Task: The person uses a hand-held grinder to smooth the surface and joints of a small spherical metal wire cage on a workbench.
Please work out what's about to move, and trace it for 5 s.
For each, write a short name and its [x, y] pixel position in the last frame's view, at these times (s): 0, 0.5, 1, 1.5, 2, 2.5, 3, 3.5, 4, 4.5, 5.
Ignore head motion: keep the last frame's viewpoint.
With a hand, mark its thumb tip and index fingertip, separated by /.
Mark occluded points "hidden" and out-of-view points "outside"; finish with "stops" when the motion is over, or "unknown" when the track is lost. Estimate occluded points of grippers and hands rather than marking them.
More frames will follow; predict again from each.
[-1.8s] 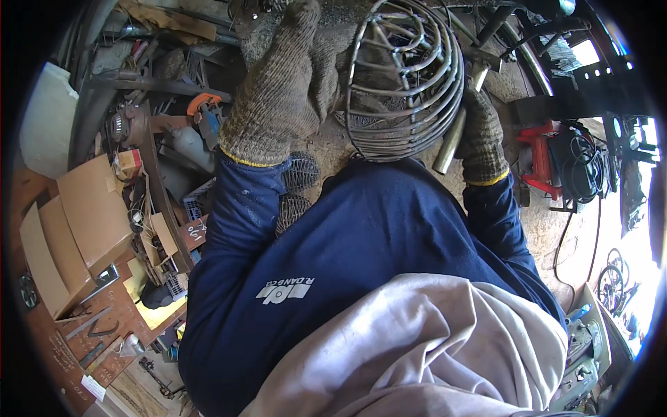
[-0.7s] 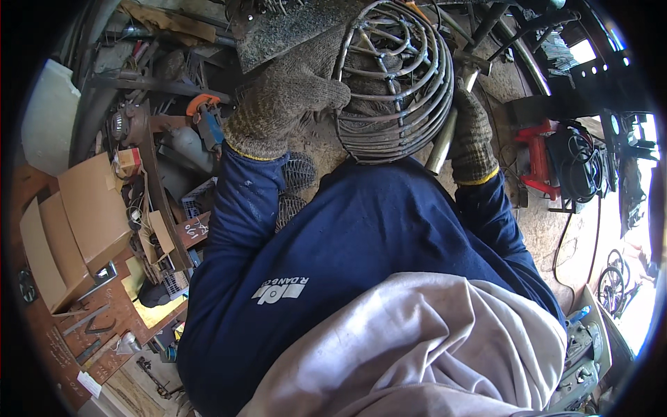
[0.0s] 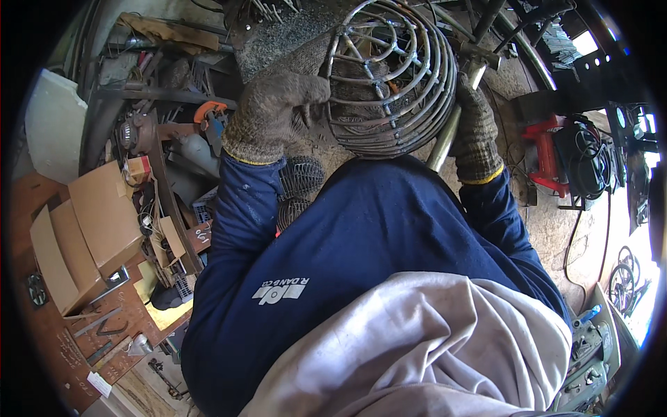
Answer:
metal wire cage: [390, 80] [403, 60] [400, 63] [399, 70] [409, 70] [380, 69] [338, 54] [364, 69] [362, 68] [363, 73] [359, 76]
metal hammer: [467, 89] [498, 81] [504, 82] [497, 81] [498, 82] [474, 71] [472, 62] [428, 77] [418, 73] [468, 61] [410, 67]
left hand: [301, 84]/[317, 52] [325, 60]/[345, 66] [313, 93]/[320, 61] [340, 100]/[308, 55] [358, 76]/[367, 71] [336, 82]/[335, 63] [255, 59]/[267, 57] [332, 70]/[327, 68] [322, 74]/[325, 66] [338, 71]/[331, 76] [336, 72]/[322, 64]
right hand: [463, 80]/[446, 73] [475, 75]/[474, 56] [478, 81]/[478, 58] [473, 82]/[473, 64] [472, 81]/[472, 62] [449, 85]/[450, 68] [447, 79]/[448, 66] [417, 107]/[426, 79] [413, 103]/[418, 75] [441, 102]/[437, 60] [409, 102]/[415, 75]

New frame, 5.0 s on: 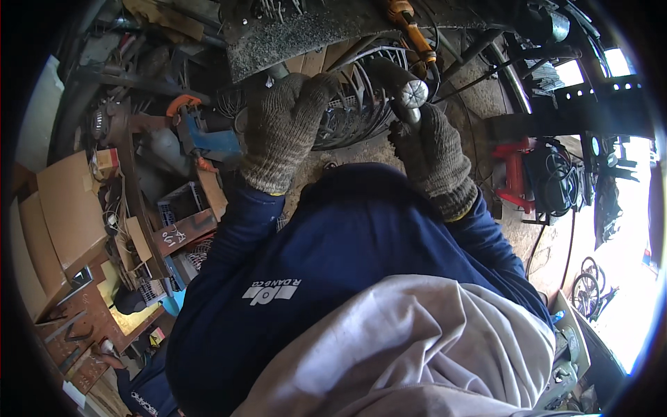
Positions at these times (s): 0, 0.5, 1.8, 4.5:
metal wire cage: [352, 99] [361, 95] [382, 101] [316, 70]
metal hammer: [402, 94] [439, 105] [480, 106] [404, 95]
left hand: [331, 93]/[316, 81] [328, 89]/[319, 90] [324, 72]/[344, 75] [277, 88]/[277, 69]
right hand: [396, 129]/[405, 103] [401, 127]/[406, 97] [464, 100]/[457, 90] [371, 129]/[375, 98]

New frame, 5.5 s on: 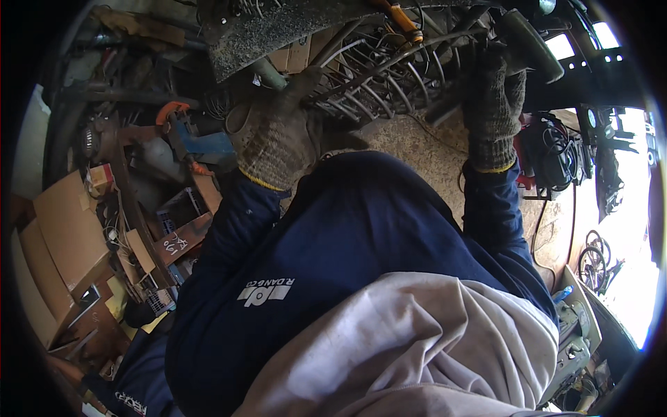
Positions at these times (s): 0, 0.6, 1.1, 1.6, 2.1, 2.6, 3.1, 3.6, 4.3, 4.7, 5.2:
metal wire cage: [388, 78] [379, 95] [382, 95] [372, 87] [366, 78] [378, 92] [366, 78] [372, 79] [359, 79] [355, 81] [362, 84]
metal hammer: [511, 63] [464, 68] [465, 74] [455, 69] [459, 80] [467, 78] [474, 86] [507, 123] [420, 89] [417, 82] [473, 77]
left hand: [318, 78]/[345, 79] [329, 95]/[334, 82] [341, 82]/[344, 74] [321, 71]/[327, 71] [299, 64]/[307, 58] [316, 65]/[336, 77] [319, 77]/[303, 72] [318, 75]/[303, 74] [304, 77]/[306, 74] [311, 74]/[302, 76] [294, 89]/[293, 68]
right hand: [493, 56]/[484, 42] [448, 52]/[442, 58] [454, 57]/[440, 62] [448, 54]/[432, 53] [452, 79]/[441, 66] [458, 71]/[453, 59] [451, 99]/[440, 62] [462, 128]/[443, 98] [399, 122]/[404, 100] [403, 116]/[402, 85] [454, 77]/[458, 57]

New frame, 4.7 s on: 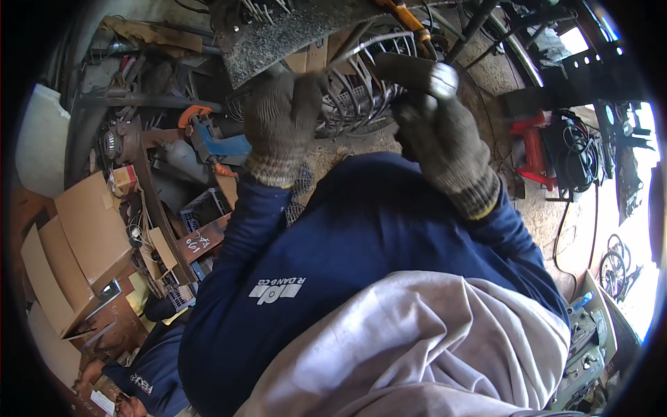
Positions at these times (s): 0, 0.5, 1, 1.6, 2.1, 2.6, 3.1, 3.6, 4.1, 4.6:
metal wire cage: [360, 85] [367, 88] [383, 94] [388, 90] [359, 87] [350, 74] [354, 79] [374, 88] [384, 91] [390, 85]
metal hammer: [419, 83] [477, 75] [486, 83] [478, 76] [402, 92] [418, 91] [428, 93] [474, 81] [479, 89] [487, 88]
left hand: [316, 81]/[309, 84] [301, 96]/[299, 75] [338, 93]/[346, 84] [342, 91]/[329, 84] [324, 85]/[309, 82] [303, 79]/[292, 80] [298, 79]/[294, 80] [305, 95]/[307, 82] [339, 81]/[344, 76] [340, 88]/[337, 70]
right hand: [406, 119]/[405, 87] [457, 76]/[461, 56] [457, 80]/[458, 70] [458, 69]/[462, 52] [393, 114]/[404, 83] [401, 107]/[392, 74] [423, 90]/[411, 68] [449, 85]/[447, 66] [449, 82]/[453, 67] [456, 75]/[459, 59]

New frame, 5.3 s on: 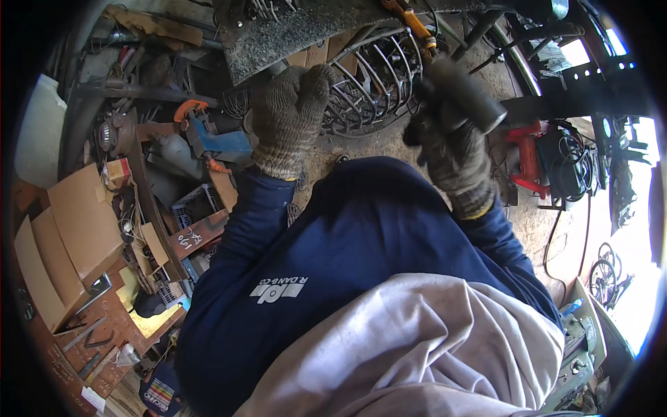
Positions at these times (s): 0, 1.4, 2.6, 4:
metal wire cage: [370, 81] [373, 80] [356, 78] [382, 96]
metal hammer: [461, 102] [481, 101] [437, 92] [482, 91]
left hand: [325, 75]/[310, 79] [329, 72]/[318, 74] [311, 72]/[300, 77] [345, 71]/[351, 63]
right hand: [421, 121]/[430, 77] [440, 123]/[437, 85] [430, 99]/[413, 74] [446, 91]/[452, 74]

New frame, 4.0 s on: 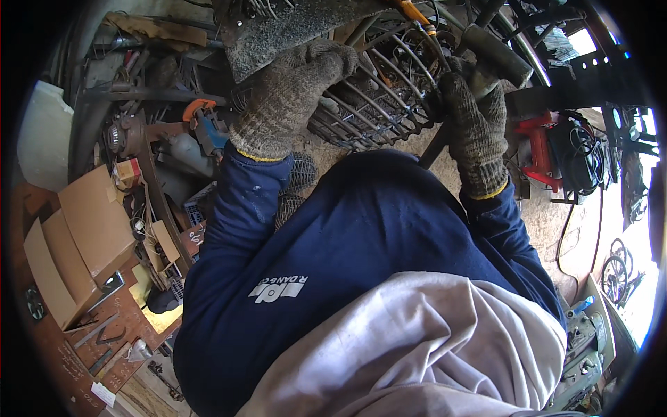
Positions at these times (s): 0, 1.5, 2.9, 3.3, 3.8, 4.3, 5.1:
metal wire cage: [380, 88] [416, 86] [365, 81] [358, 81] stops
metal hammer: [484, 78] [478, 78] [451, 93] [429, 86] [424, 85] [394, 71] [391, 69]
left hand: [340, 64]/[348, 55] [376, 113]/[363, 93] [326, 72]/[308, 85] [321, 68]/[311, 68] [320, 64]/[308, 67] [326, 64]/[308, 76] [333, 70]/[313, 76]
right hand: [447, 80]/[453, 62] [463, 77]/[454, 56] [428, 111]/[429, 65] [403, 108]/[409, 82] [417, 115]/[406, 83] [403, 109]/[404, 64] [413, 95]/[405, 58]

